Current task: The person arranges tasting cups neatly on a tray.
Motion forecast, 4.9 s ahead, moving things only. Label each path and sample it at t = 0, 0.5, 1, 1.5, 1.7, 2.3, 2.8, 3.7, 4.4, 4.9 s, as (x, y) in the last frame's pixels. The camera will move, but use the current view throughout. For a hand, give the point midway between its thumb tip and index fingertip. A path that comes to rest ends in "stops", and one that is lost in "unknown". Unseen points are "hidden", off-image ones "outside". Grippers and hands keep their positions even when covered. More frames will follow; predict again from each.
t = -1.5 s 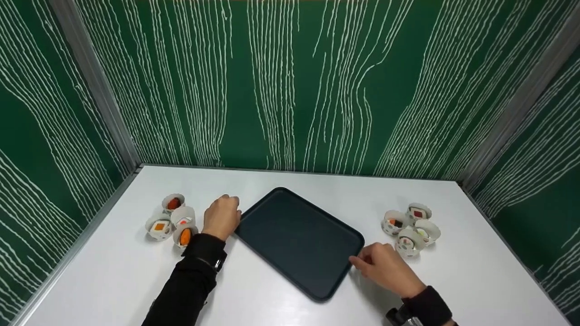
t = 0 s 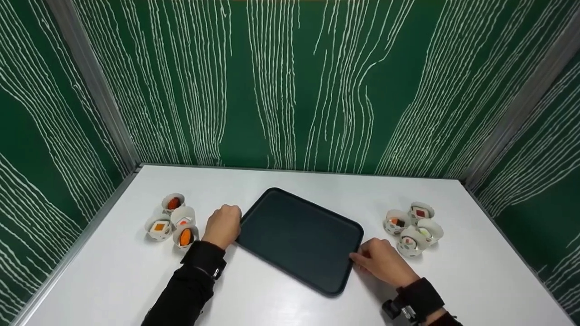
left hand: (248, 220) (246, 232) (249, 247) (252, 251) (253, 252) (253, 254) (224, 224) (203, 235) (201, 234) (208, 234)
right hand: (367, 260) (368, 245) (368, 238) (370, 238) (371, 238) (372, 239) (373, 236) (376, 226) stops

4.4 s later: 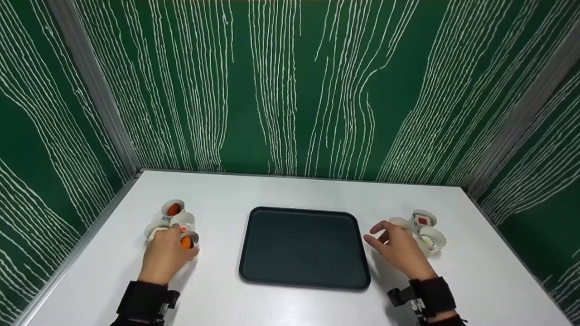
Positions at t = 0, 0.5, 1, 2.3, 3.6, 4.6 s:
paper cup with orange oval sushi: (187, 242) (194, 241) (215, 236) (304, 247) (317, 251) (311, 248)
left hand: (200, 241) (207, 241) (228, 235) (317, 247) (323, 246) (307, 249)
right hand: (379, 234) (378, 234) (372, 233) (334, 248) (327, 250) (319, 247)

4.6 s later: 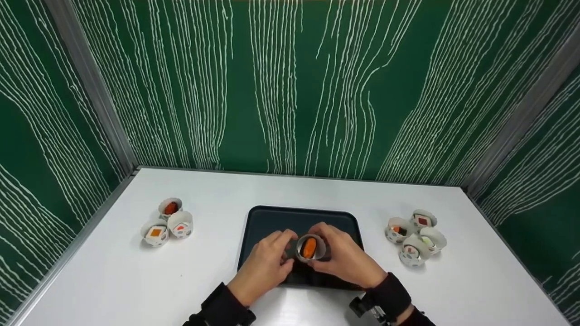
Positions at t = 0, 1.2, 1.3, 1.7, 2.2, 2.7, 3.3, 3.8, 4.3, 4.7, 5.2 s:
paper cup with orange oval sushi: (311, 248) (270, 220) (268, 218) (265, 218) (263, 216) stops
left hand: (307, 249) (275, 277) (274, 276) (274, 277) (275, 277) (275, 275) (273, 265) (255, 236) (225, 213) (203, 201) (193, 195)
right hand: (319, 247) (279, 218) (277, 217) (274, 217) (274, 212) (277, 208) (285, 214) (286, 221) (287, 230) (288, 236) (289, 244)

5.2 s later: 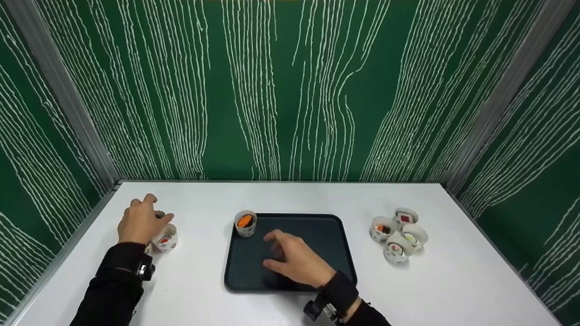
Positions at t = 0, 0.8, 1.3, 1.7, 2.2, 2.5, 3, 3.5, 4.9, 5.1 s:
paper cup with dark red roe sushi: (155, 221) (155, 221) (156, 219) (156, 219) (164, 210) (179, 205) (218, 206) (254, 228) (279, 247) (280, 248)
left hand: (176, 206) (173, 211) (174, 214) (174, 215) (181, 205) (195, 198) (234, 203) (272, 223) (296, 241) (297, 242)
right hand: (274, 249) (277, 253) (278, 254) (279, 253) (281, 252) (283, 250) (288, 247) stops

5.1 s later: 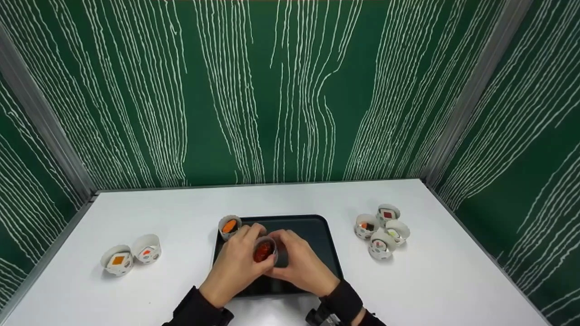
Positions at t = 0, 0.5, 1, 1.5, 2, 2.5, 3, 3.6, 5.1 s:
paper cup with dark red roe sushi: (264, 251) (265, 252) (265, 254) (263, 244) (260, 228) (257, 229) (254, 226) stops
left hand: (281, 244) (285, 245) (277, 249) (254, 263) (250, 265) (249, 265) (248, 264) (247, 263) (185, 238)
right hand: (274, 251) (274, 252) (275, 253) (271, 243) (269, 227) (266, 228) (267, 223) (268, 221) (279, 243)

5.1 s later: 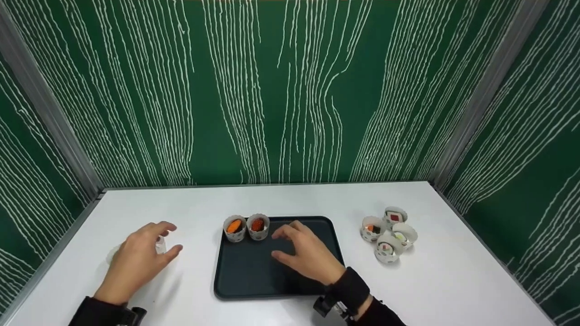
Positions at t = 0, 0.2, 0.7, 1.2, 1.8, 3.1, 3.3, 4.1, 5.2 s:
paper cup with orange-centered square sushi: (123, 258) (123, 258) (123, 258) (123, 258) (124, 257) (162, 237) (184, 235) (260, 249) (277, 256)
left hand: (190, 238) (174, 234) (147, 242) (137, 248) (139, 252) (178, 233) (201, 233) (279, 244) (289, 251)
right hand: (284, 245) (284, 251) (282, 263) (284, 267) (285, 268) (292, 259) stops

